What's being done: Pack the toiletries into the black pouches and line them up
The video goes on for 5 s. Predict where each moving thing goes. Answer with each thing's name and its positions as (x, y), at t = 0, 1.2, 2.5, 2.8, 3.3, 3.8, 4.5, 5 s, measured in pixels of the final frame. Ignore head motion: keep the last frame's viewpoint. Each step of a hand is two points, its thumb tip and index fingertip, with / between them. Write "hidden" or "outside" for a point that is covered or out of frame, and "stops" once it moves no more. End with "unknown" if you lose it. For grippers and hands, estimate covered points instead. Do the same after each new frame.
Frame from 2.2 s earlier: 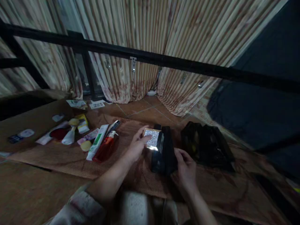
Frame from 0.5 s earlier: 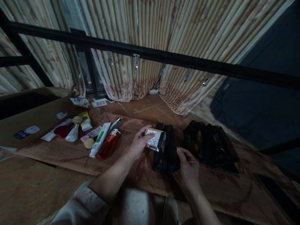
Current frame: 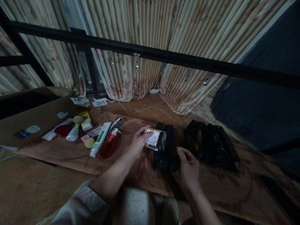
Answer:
left hand: (154, 133)/(152, 127) (151, 132)/(150, 130) (145, 134)/(149, 127) (145, 133)/(148, 127) (146, 133)/(149, 127) (145, 134)/(148, 128) (146, 134)/(148, 128) (147, 135)/(149, 129)

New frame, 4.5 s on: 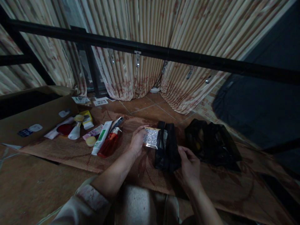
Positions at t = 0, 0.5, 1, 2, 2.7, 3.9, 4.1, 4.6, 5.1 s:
glittery silver square compact case: (151, 137) (151, 138) (151, 138) (152, 137) (144, 133) (144, 128) (143, 130) (141, 132) (143, 132)
left hand: (148, 133)/(149, 126) (148, 134)/(150, 127) (148, 134)/(150, 127) (151, 138)/(152, 129) (144, 131)/(139, 119) (140, 127)/(143, 125) (141, 130)/(142, 127) (140, 133)/(140, 128) (142, 132)/(141, 129)

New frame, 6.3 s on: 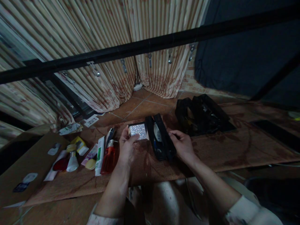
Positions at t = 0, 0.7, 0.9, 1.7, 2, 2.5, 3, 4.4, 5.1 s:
left hand: (140, 134)/(134, 128) (142, 133)/(138, 129) (142, 133)/(138, 129) (141, 133)/(137, 130) (141, 134)/(138, 130) (141, 132)/(137, 130) (139, 131)/(137, 132) stops

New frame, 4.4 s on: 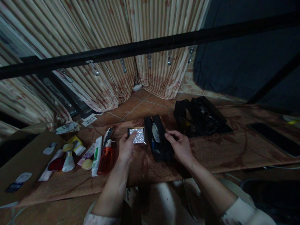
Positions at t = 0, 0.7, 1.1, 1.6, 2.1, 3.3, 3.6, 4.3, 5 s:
glittery silver square compact case: (137, 136) (137, 136) (138, 136) (138, 136) (138, 136) (138, 137) (138, 136) (138, 137) (130, 133)
left hand: (137, 132)/(136, 134) (138, 132)/(136, 133) (138, 132)/(136, 133) (138, 132)/(137, 133) (137, 132)/(137, 133) (137, 132)/(137, 133) (139, 133)/(138, 133) (142, 135)/(139, 133) (133, 131)/(130, 131)

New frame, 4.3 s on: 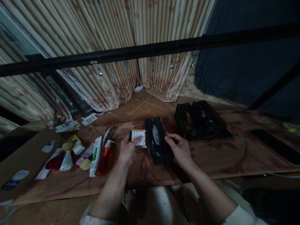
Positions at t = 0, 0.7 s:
glittery silver square compact case: (138, 138) (131, 135)
left hand: (143, 137)/(139, 134) (134, 133)/(131, 132)

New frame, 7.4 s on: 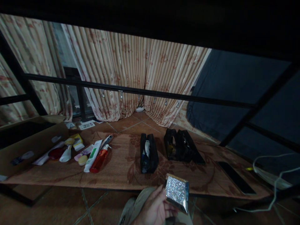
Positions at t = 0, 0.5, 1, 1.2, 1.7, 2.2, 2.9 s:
glittery silver square compact case: (177, 193) (177, 192) (175, 192) (173, 189) (166, 180) (167, 183) (169, 187)
left hand: (165, 189)/(172, 190) (167, 192)/(172, 190) (171, 200)/(173, 189) (173, 200)/(171, 187) (168, 192)/(163, 179) (168, 195)/(164, 181) (168, 197)/(166, 184)

